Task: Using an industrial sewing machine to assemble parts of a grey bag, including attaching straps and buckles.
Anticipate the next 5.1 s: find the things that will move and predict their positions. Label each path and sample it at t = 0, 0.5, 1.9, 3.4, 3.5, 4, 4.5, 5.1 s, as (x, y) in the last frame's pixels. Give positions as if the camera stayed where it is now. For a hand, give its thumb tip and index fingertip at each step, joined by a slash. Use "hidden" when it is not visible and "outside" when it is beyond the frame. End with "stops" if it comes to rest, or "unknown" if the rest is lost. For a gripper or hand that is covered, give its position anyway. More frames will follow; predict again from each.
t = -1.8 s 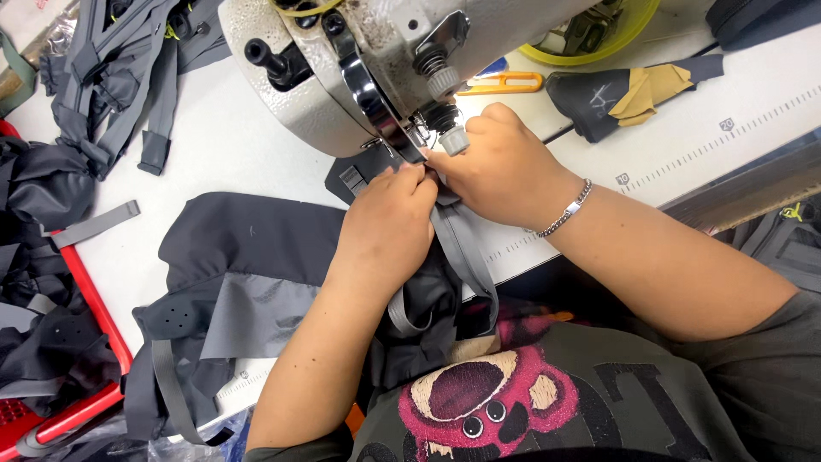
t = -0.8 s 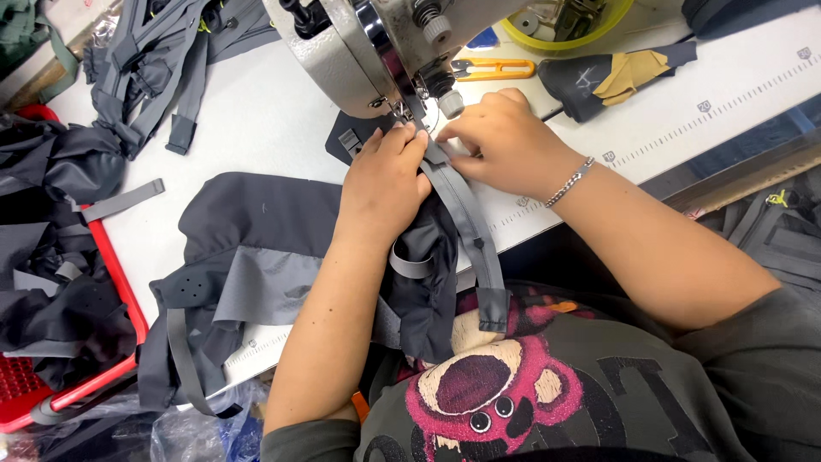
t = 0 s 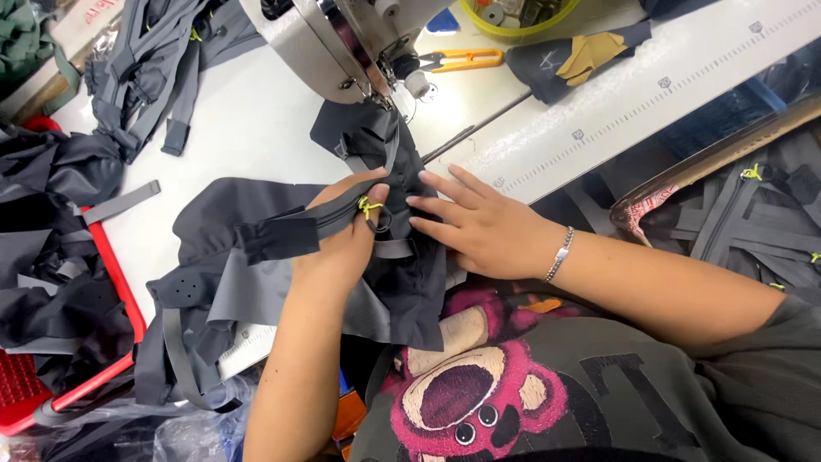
dark grey fabric bag panel: (276, 272) (308, 265) (299, 269) (297, 268) (295, 268) (287, 251) (274, 245) (259, 233)
grey zipper strip: (353, 205) (425, 214) (428, 200) (428, 201) (426, 200) (419, 182) (410, 172) (398, 163)
left hand: (380, 185)/(384, 170) (417, 236)/(431, 199) (401, 148)/(402, 138) (406, 173)/(416, 151) (408, 172)/(418, 151) (403, 162)/(412, 141) (395, 150)/(399, 140) (385, 142)/(395, 134)
right hand: (458, 245)/(410, 220) (442, 253)/(445, 248) (455, 244)/(465, 237) (453, 241)/(460, 235) (454, 243)/(460, 236) (444, 231)/(443, 227) (435, 207)/(432, 207) (414, 199)/(413, 196)

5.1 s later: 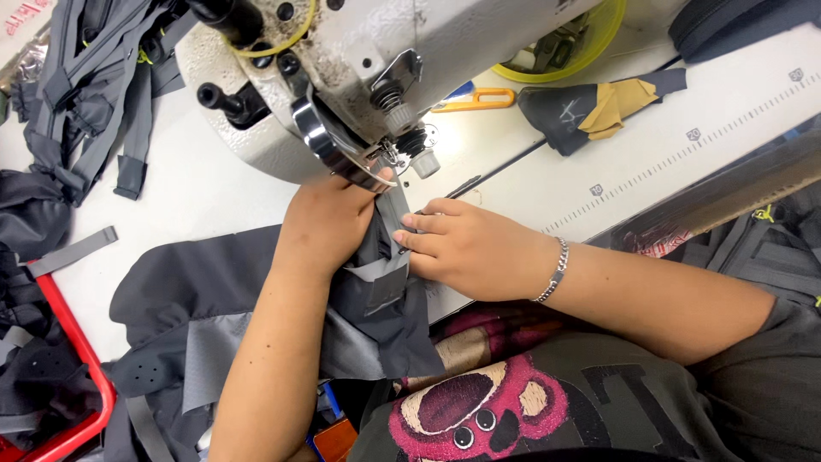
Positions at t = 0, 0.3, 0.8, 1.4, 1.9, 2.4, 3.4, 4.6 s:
dark grey fabric bag panel: (237, 314) (231, 315) (325, 309) (186, 357) outside hidden hidden hidden
grey zipper strip: (395, 218) (381, 210) (373, 205) (321, 351) hidden hidden hidden hidden
stack of dark grey fabric pieces: (573, 115) (573, 115) (573, 115) (573, 115) (573, 115) (573, 115) (494, 148) (487, 156)
crumpled yellow paper scrap: (616, 105) (616, 105) (616, 105) (616, 105) hidden hidden (537, 146) hidden
left hand: (379, 190)/(389, 179) (365, 173)/(361, 176) (344, 252)/(339, 212) (181, 425)/(171, 418) outside (188, 430)/(164, 418) (475, 148)/(459, 97) (489, 143)/(466, 130)
right hand: (416, 265)/(413, 260) (400, 254)/(401, 249) (418, 247)/(408, 245) (403, 271)/(384, 258) (411, 242)/(402, 237) (486, 206)/(480, 198) (522, 168)/(524, 154) (528, 187)/(524, 169)

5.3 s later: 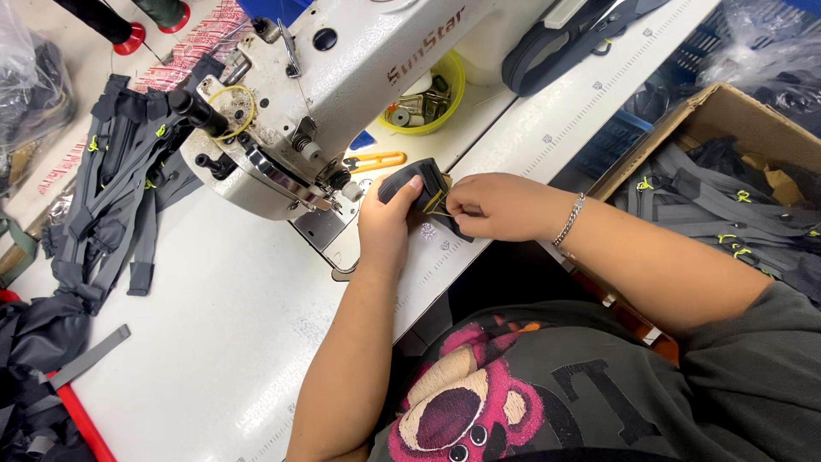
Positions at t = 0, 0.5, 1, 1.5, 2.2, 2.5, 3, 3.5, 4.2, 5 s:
stack of dark grey fabric pieces: (423, 190) (435, 194) (425, 194) (406, 184) (435, 197) (429, 193) stops
crumpled yellow paper scrap: hidden hidden hidden (468, 197) (447, 189) (419, 191) (375, 195) stops
yellow rubber band: (434, 201) (444, 207) (450, 201) (446, 194) (439, 182) (436, 177) (410, 243) (344, 330) (243, 302) (195, 119)
left hand: (422, 180)/(413, 180) (411, 181)/(407, 173) (404, 178)/(401, 167) (383, 174)/(383, 177) (427, 194)/(415, 171) (412, 195)/(410, 180) (400, 261)/(406, 254) (307, 369)/(317, 355) (256, 330)/(206, 267) (111, 123)/(110, 98)
right hand: (455, 220)/(463, 222) (464, 229)/(483, 229) (473, 232)/(489, 234) (478, 203)/(489, 208) (455, 161)/(452, 160) (454, 162)/(454, 161) (422, 234)/(422, 239) (367, 306)/(376, 299) (254, 288)/(266, 277) (152, 76)/(195, 79)

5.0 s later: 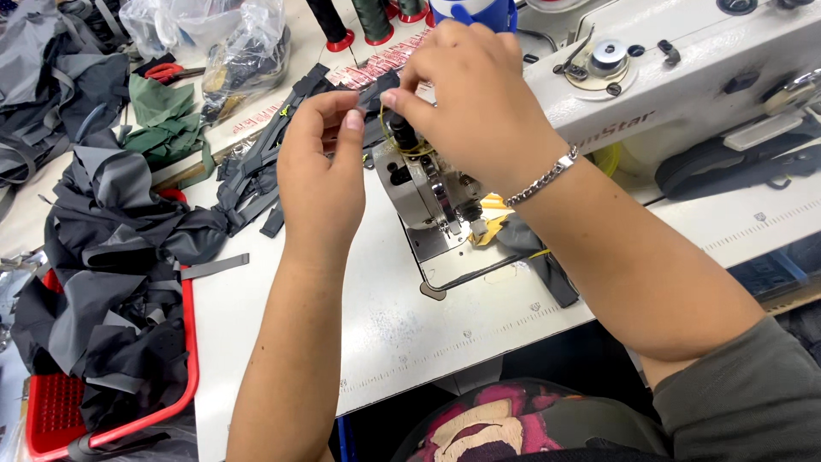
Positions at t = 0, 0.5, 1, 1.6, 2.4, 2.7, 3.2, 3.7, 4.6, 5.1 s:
stack of dark grey fabric pieces: (532, 250) (540, 245) (540, 237) (547, 240) (539, 240) stops
yellow rubber band: (539, 254) (538, 254) hidden hidden (547, 326) (450, 303) (430, 319) (438, 311) (406, 128) hidden
left hand: (352, 119)/(358, 102) (516, 282)/(523, 268) (536, 244)/(533, 247) (539, 253)/(543, 252) (546, 333)/(543, 327) (445, 313)/(451, 313) (415, 329)/(418, 327) (410, 365)/(421, 366) (383, 117)/(388, 120) (349, 245)/(338, 227)
right hand: (388, 95)/(411, 103) (557, 243)/(574, 227) (533, 232)/(558, 233) (550, 218)/(559, 220) (546, 226)/(563, 222) (551, 226)/(583, 212) (430, 325)/(429, 323) (444, 284)/(447, 293) (442, 137)/(449, 149) (525, 251)/(581, 200)

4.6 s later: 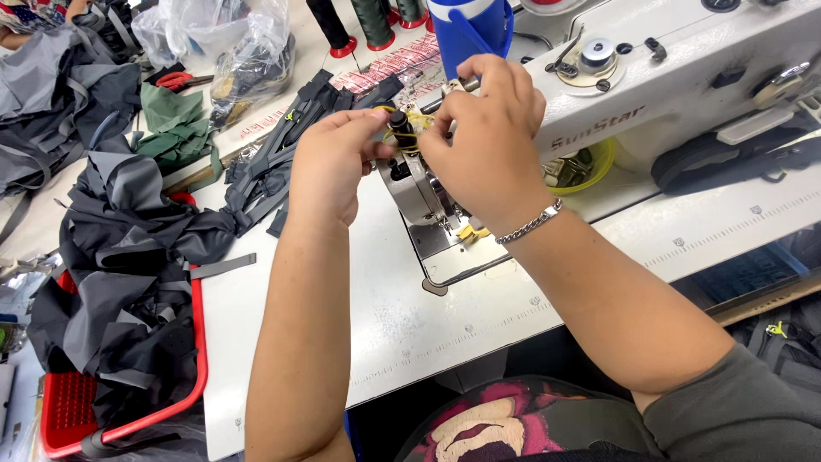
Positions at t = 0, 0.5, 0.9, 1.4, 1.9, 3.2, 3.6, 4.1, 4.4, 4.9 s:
stack of dark grey fabric pieces: (536, 230) (536, 230) (531, 220) (548, 217) (517, 250) (461, 286) (463, 283) (463, 287) stops
crumpled yellow paper scrap: (472, 234) (472, 234) (472, 234) (480, 226) (460, 260) hidden hidden hidden (335, 284) (335, 284)
yellow paper separator sheet: hidden hidden hidden hidden hidden (472, 286) (475, 286) (459, 287) (445, 284) (442, 284)
yellow paper separator sheet: hidden hidden hidden hidden hidden (484, 289) (487, 289) (482, 277) (472, 279) (470, 272)
left hand: (383, 114)/(387, 116) (351, 234)/(341, 216) (452, 299)/(455, 290) (471, 271)/(469, 238) (443, 264)/(452, 251) (444, 294)/(421, 278) (446, 295)/(425, 283) (426, 307)/(414, 296) stops
right hand: (438, 131)/(446, 142) (521, 241)/(575, 191) (544, 252)/(553, 234) (564, 238)/(573, 212) (538, 269)/(531, 249) (473, 309)/(473, 264) (479, 302)/(481, 260) (470, 306)/(476, 259) (456, 312)/(468, 265) (459, 304)/(472, 260)

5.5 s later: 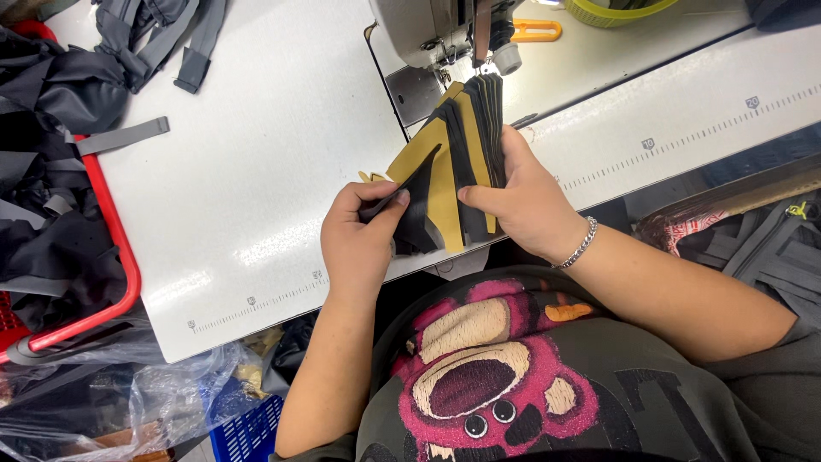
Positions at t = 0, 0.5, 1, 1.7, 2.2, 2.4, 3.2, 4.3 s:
stack of dark grey fabric pieces: (455, 171) (456, 161) (439, 175) (432, 176) (436, 177) (438, 177) (445, 163) (439, 176)
yellow paper separator sheet: (434, 164) (414, 160) (326, 161) stops
yellow paper separator sheet: (475, 148) (483, 138) (477, 154) (450, 158) (441, 166) (442, 169) (408, 153) (315, 141)
left hand: (406, 197)/(393, 191) (391, 191)/(381, 188) (405, 187)/(387, 185) (414, 190)/(397, 175) (411, 187)/(399, 183) (407, 187)/(395, 182) (391, 183)/(371, 176) (420, 193)/(376, 167)
right hand: (462, 191)/(470, 128) (478, 181)/(490, 124) (461, 195)/(475, 134) (447, 197)/(454, 139) (442, 194)/(455, 134) (440, 198)/(453, 133) (443, 191)/(461, 126) (443, 193)/(449, 143)

